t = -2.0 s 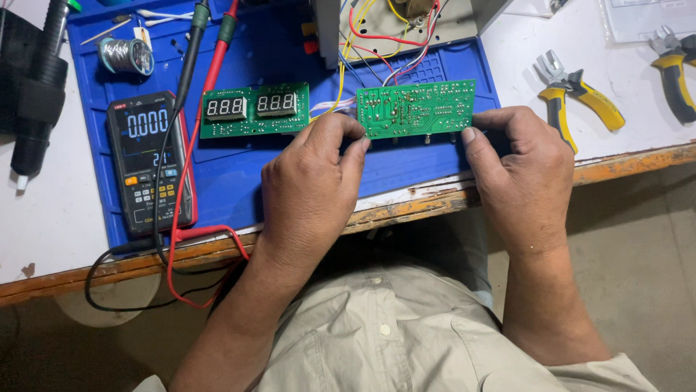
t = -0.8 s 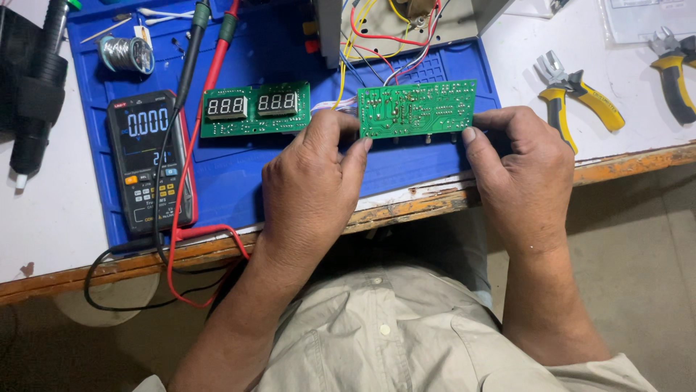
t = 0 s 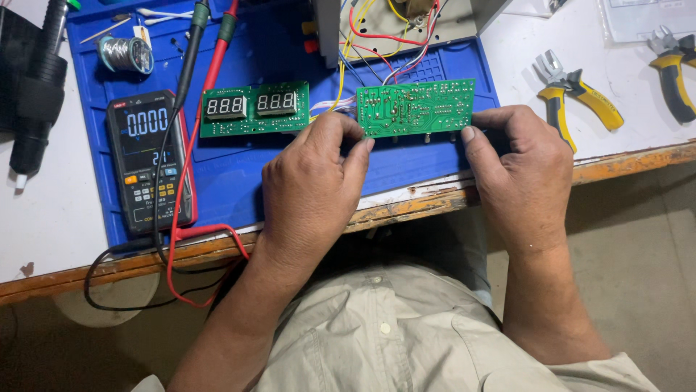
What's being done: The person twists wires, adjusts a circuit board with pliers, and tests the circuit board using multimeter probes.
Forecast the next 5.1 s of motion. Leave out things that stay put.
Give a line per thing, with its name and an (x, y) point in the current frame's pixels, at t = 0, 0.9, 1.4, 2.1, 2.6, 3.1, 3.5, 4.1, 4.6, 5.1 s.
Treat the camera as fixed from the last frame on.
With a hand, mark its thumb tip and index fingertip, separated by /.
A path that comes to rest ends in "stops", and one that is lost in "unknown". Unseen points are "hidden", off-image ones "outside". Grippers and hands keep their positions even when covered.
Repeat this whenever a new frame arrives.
left hand: (369, 152)/(352, 136) (370, 152)/(352, 117) (370, 151)/(352, 126) (369, 151)/(352, 122) (370, 150)/(356, 124) (370, 150)/(353, 126) (370, 150)/(354, 111) (371, 149)/(355, 107) (371, 147)/(362, 107) (373, 146)/(366, 132)

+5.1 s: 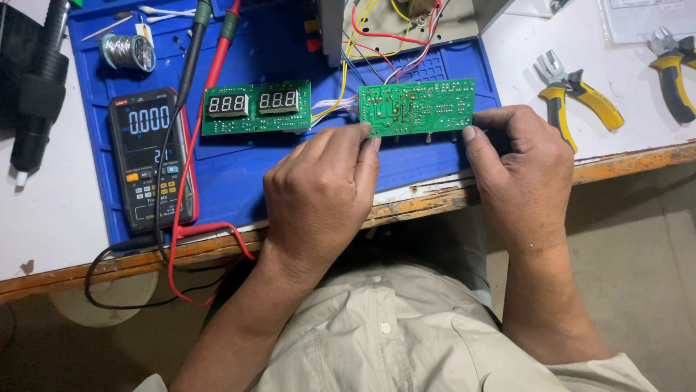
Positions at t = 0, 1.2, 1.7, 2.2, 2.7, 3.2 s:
red multimeter probe: (222, 52) (222, 52) (222, 52) (222, 52) (222, 52) outside
left hand: (374, 146)/(368, 132) (367, 151)/(352, 118) (365, 144)/(354, 131) (350, 139)/(350, 140) (274, 141)/(263, 143) (196, 27)/(205, 9)
right hand: (473, 136)/(476, 131) (469, 144)/(473, 136) (468, 141)/(476, 130) (467, 139)/(476, 120) (478, 129)/(486, 112) (494, 133)/(495, 115)

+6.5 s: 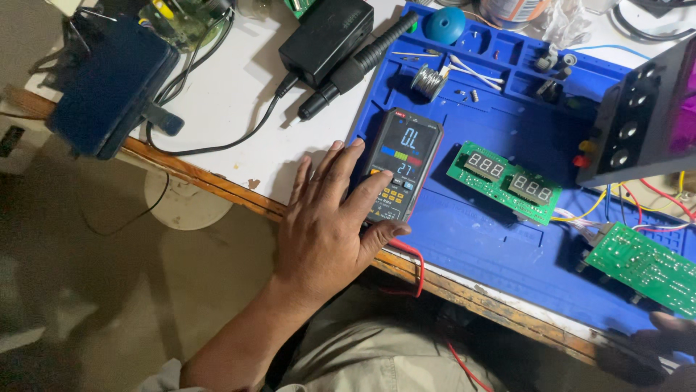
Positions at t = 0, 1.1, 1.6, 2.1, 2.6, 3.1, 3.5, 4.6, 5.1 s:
black multimeter probe: hidden hidden hidden (692, 350) outside (565, 255) (572, 254) stops
left hand: (410, 237)/(389, 181) (411, 236)/(391, 180) (408, 235)/(388, 184) (502, 333)/(525, 310) (611, 332)/(659, 327) (604, 267)/(603, 250) (601, 263)/(601, 250) (604, 260)/(596, 240) (604, 263)/(596, 241)
right hand: (658, 336)/(644, 332) (658, 321)/(648, 362) (655, 321)/(647, 350) (689, 327)/(626, 339) outside/(639, 340) (659, 324)/(668, 306) (654, 314)/(656, 298) (668, 311)/(668, 296) (669, 309)/(663, 293)

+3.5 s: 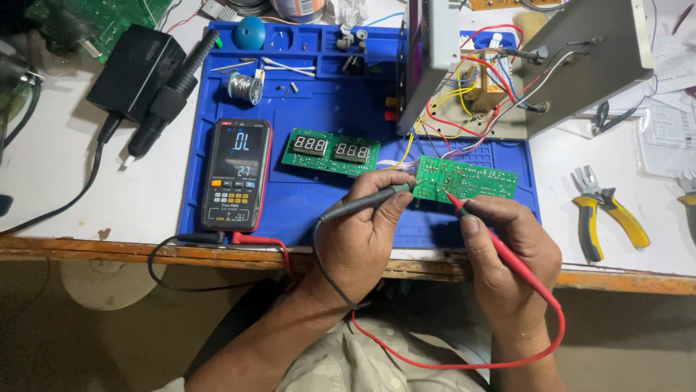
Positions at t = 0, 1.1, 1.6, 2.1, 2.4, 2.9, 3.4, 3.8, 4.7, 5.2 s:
red multimeter probe: (502, 248) (508, 229) (510, 226) (512, 227) (516, 236) (509, 236) (505, 237) (511, 228) (516, 202) (522, 198)
black multimeter probe: (370, 200) (375, 191) (378, 192) (379, 192) (381, 196) (382, 227) (381, 231) (389, 236) (390, 239) (398, 241)
left hand: (405, 199)/(409, 188) (412, 196)/(411, 181) (412, 198)/(411, 182) (413, 199)/(412, 182) (420, 201)/(419, 187) (421, 219)/(420, 198) (420, 219)/(420, 203) (421, 225)/(421, 207) (422, 224)/(421, 209) (427, 226)/(424, 212)
right hand: (472, 225)/(472, 212) (487, 218)/(486, 206) (491, 216)/(487, 205) (493, 216)/(489, 206) (495, 223)/(496, 211) (486, 222)/(487, 208) (482, 223)/(482, 208) (482, 226)/(487, 203) (496, 197)/(486, 192) (506, 194)/(496, 187)

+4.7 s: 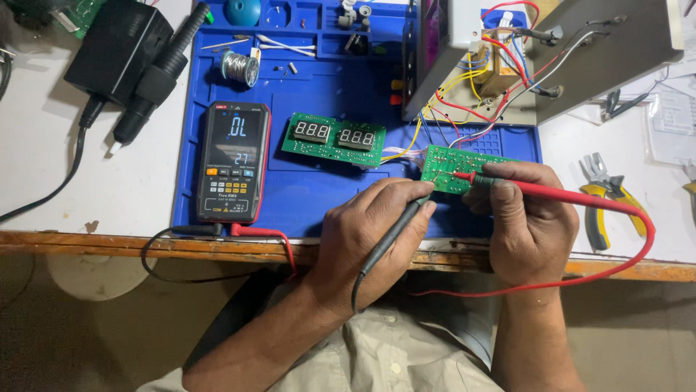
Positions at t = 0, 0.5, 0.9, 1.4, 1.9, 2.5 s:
red multimeter probe: (526, 188) (530, 184) (513, 173) stops
right hand: (505, 183)/(494, 178) (514, 180)/(503, 173) (519, 177)/(502, 169) stops

